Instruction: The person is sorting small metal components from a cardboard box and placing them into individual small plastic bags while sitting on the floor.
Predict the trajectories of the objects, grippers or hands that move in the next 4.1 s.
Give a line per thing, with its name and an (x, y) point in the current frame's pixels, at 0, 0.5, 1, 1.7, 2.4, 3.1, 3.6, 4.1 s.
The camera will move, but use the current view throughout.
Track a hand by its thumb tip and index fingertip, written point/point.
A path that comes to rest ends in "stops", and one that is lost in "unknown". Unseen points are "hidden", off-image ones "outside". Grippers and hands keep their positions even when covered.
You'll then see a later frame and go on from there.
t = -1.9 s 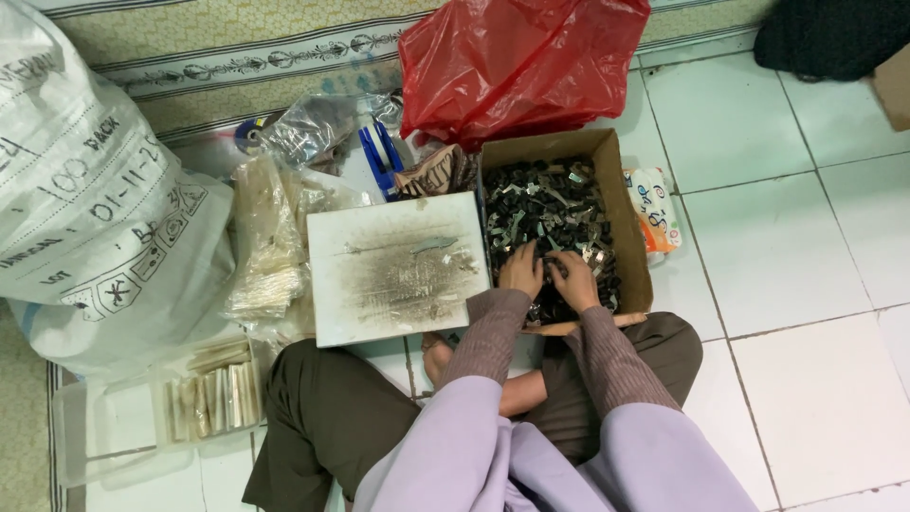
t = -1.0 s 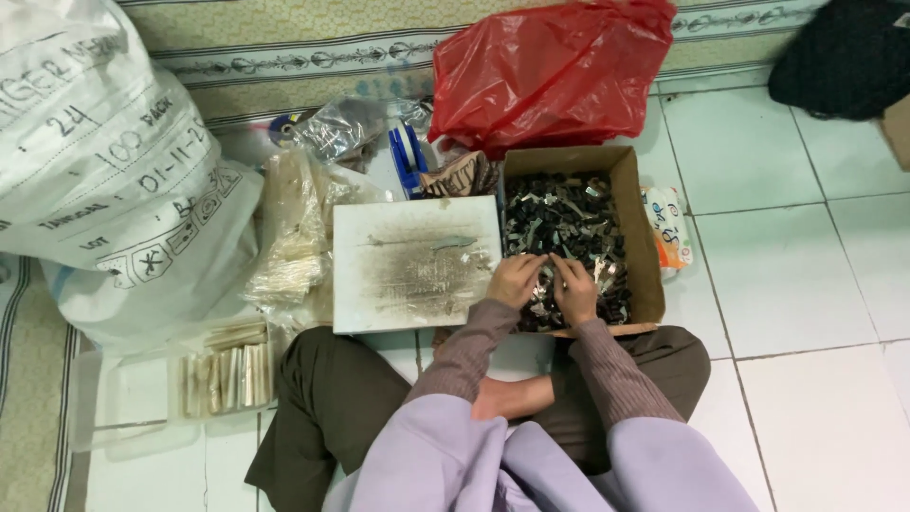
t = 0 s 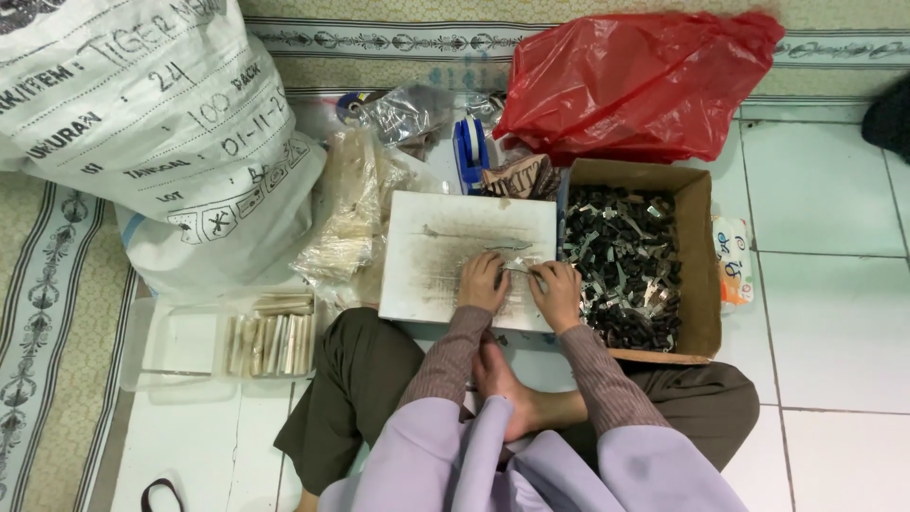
small silver metal strip: hidden hidden hidden hidden (663, 276) (630, 280) (634, 275) (604, 270)
left hand: (509, 271)/(503, 261) (547, 256)/(543, 241) (593, 311)/(600, 280) (584, 300)/(587, 286) (599, 270)/(596, 260) (623, 279)/(614, 275) (618, 279)/(613, 270) (587, 274)/(593, 261)
right hand: (530, 275)/(532, 269) (623, 275)/(633, 265) (618, 303)/(641, 283) (624, 302)/(637, 289) (643, 279)/(653, 269) (626, 287)/(627, 279) (634, 280)/(632, 273) (601, 276)/(601, 270)

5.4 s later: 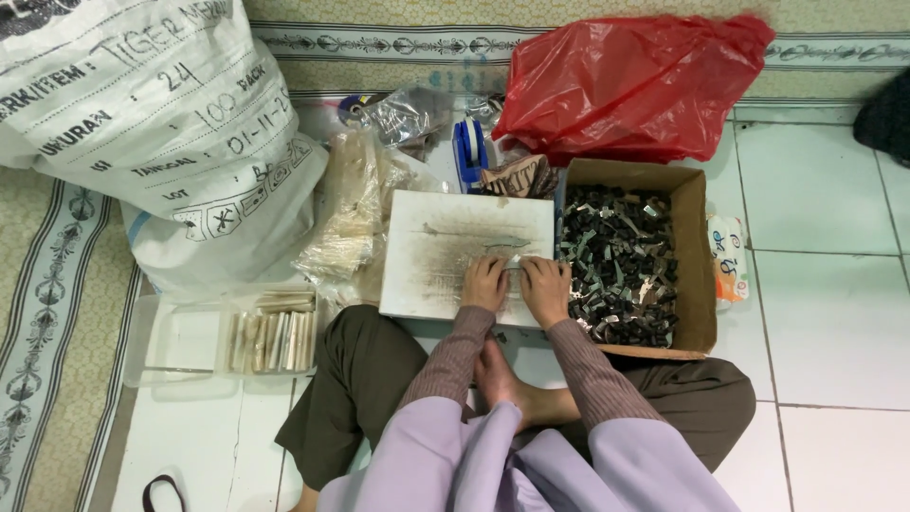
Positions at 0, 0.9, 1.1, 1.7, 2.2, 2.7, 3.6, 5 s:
small silver metal strip: hidden hidden hidden hidden hidden hidden (614, 271) (508, 262)
left hand: (508, 271)/(505, 260) (508, 259)/(502, 246) (579, 265)/(574, 248) (583, 316)/(584, 294) (574, 311)/(576, 296) (576, 305)/(577, 289) (591, 282)/(587, 253) (497, 268)/(492, 257)
right hand: (523, 268)/(521, 262) (564, 256)/(563, 250) (607, 264)/(610, 257) (598, 319)/(615, 298) (597, 321)/(607, 305) (595, 319)/(609, 309) (606, 274)/(610, 270) (517, 268)/(516, 253)

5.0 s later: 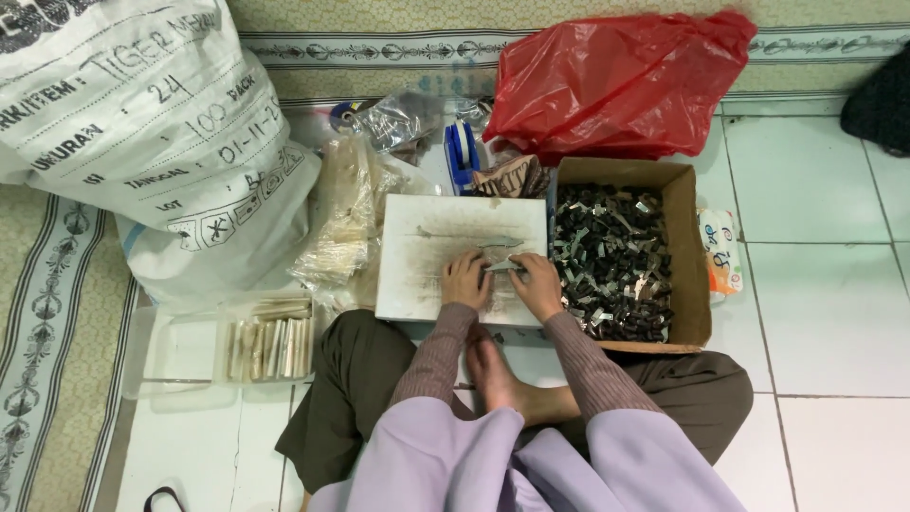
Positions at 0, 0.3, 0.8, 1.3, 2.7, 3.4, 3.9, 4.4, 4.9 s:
left hand: (491, 272)/(486, 262) (492, 271)/(488, 262) (493, 274)/(488, 261) (493, 274)/(480, 253) (489, 257)/(477, 246) (585, 297)/(584, 271) (567, 307)/(563, 281) (570, 297)/(569, 286) (572, 296)/(567, 270)
right hand: (511, 271)/(509, 257) (507, 272)/(504, 259) (506, 274)/(503, 261) (509, 273)/(503, 263) (562, 256)/(559, 248) (616, 290)/(634, 282) (617, 296)/(632, 288) (622, 292)/(633, 282) (623, 284)/(644, 287)

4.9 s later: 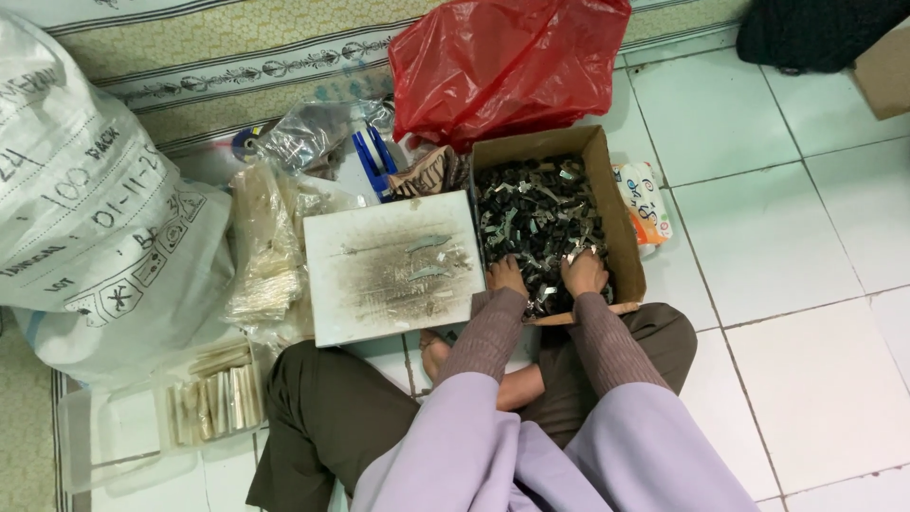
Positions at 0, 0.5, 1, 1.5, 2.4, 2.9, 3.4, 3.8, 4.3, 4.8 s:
small dark metal strip: hidden hidden hidden hidden (543, 258) (529, 252) (436, 271) stops
left hand: (519, 281)/(509, 256) (520, 283)/(518, 270) (534, 288)/(527, 268) (540, 297)/(531, 283) (540, 256)/(536, 253) (525, 252)/(521, 248) (435, 275)/(424, 269) (427, 279)/(422, 265) (425, 281)/(423, 270) (430, 281)/(426, 273)
right hand: (563, 260)/(583, 258) (556, 267)/(571, 256) (565, 271)/(571, 258) (557, 275)/(565, 262) (548, 260)/(546, 250) (534, 259)/(534, 247) (450, 270)/(446, 266) (447, 271)/(444, 267) stops

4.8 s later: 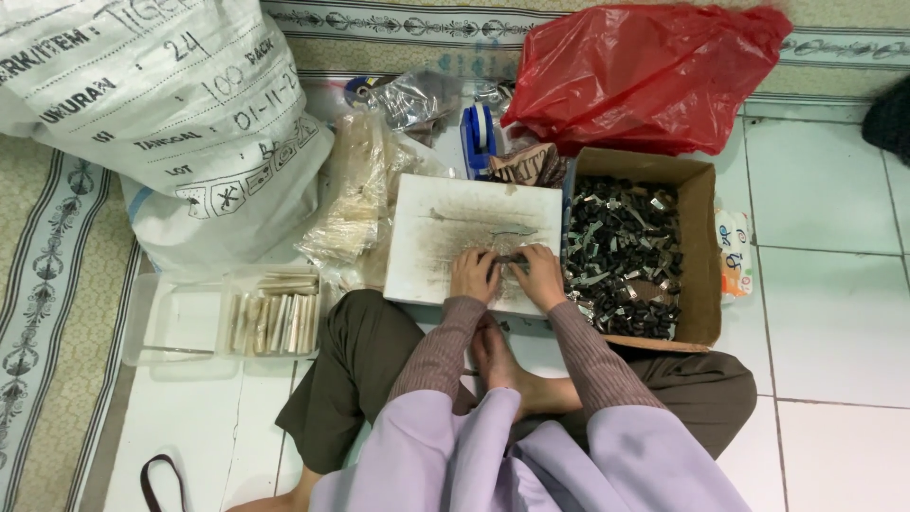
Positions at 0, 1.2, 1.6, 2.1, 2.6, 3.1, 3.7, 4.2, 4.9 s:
small dark metal strip: (508, 259) (490, 247) (486, 241) (483, 239) (483, 240) (491, 247) (489, 254) (497, 261) (499, 258)
left hand: (498, 264)/(495, 255) (485, 252)/(484, 248) (479, 249)/(476, 246) (476, 248)/(472, 246) (477, 250)/(473, 248) (486, 253)/(483, 251) (498, 250)/(492, 248) (503, 258)/(494, 255) (504, 256)/(497, 245)
right hand: (511, 265)/(513, 254) (518, 267)/(516, 254) (513, 270)/(514, 259) (523, 243)/(523, 245) (517, 267)/(515, 262) (516, 250)/(519, 233) (523, 260)/(519, 245) (526, 264)/(518, 257) (528, 265)/(524, 252)

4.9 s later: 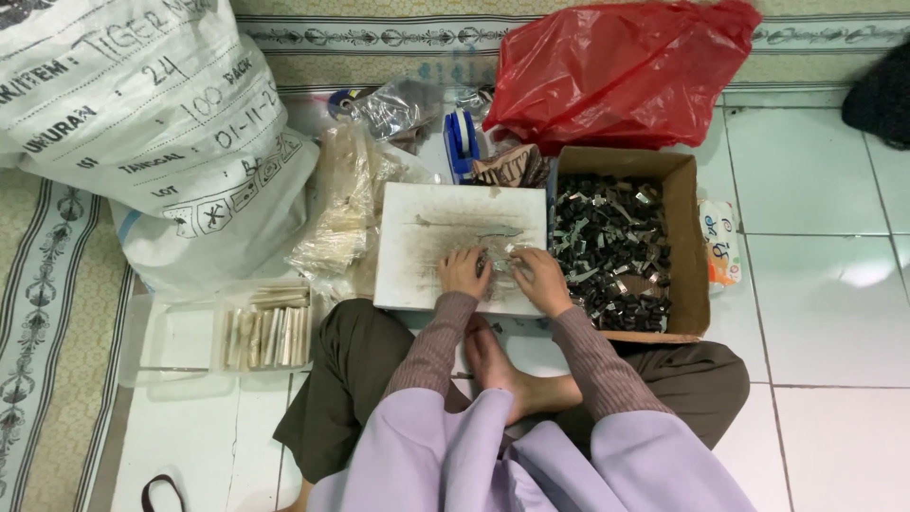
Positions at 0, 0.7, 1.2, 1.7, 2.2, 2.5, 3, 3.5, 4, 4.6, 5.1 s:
small silver metal strip: hidden hidden hidden hidden hidden (601, 279) (616, 274) (617, 258) (515, 250) (501, 257) (503, 263)
left hand: (491, 259)/(484, 249) (586, 295)/(583, 266) (569, 302)/(568, 268) (567, 292)/(567, 288) (581, 284)/(575, 277) (584, 284)/(586, 275) (606, 281)/(604, 270) (609, 260)/(611, 248) (508, 251)/(501, 250) (503, 264)/(492, 245) (500, 267)/(495, 254)
right hand: (515, 267)/(510, 255) (597, 284)/(612, 274) (590, 296)/(611, 276) (589, 303)/(609, 278) (593, 291)/(612, 272) (599, 282)/(601, 277) (632, 270)/(627, 271) (633, 257)/(627, 259) (522, 255)/(521, 252) (509, 264)/(510, 249) (504, 269)/(506, 255)

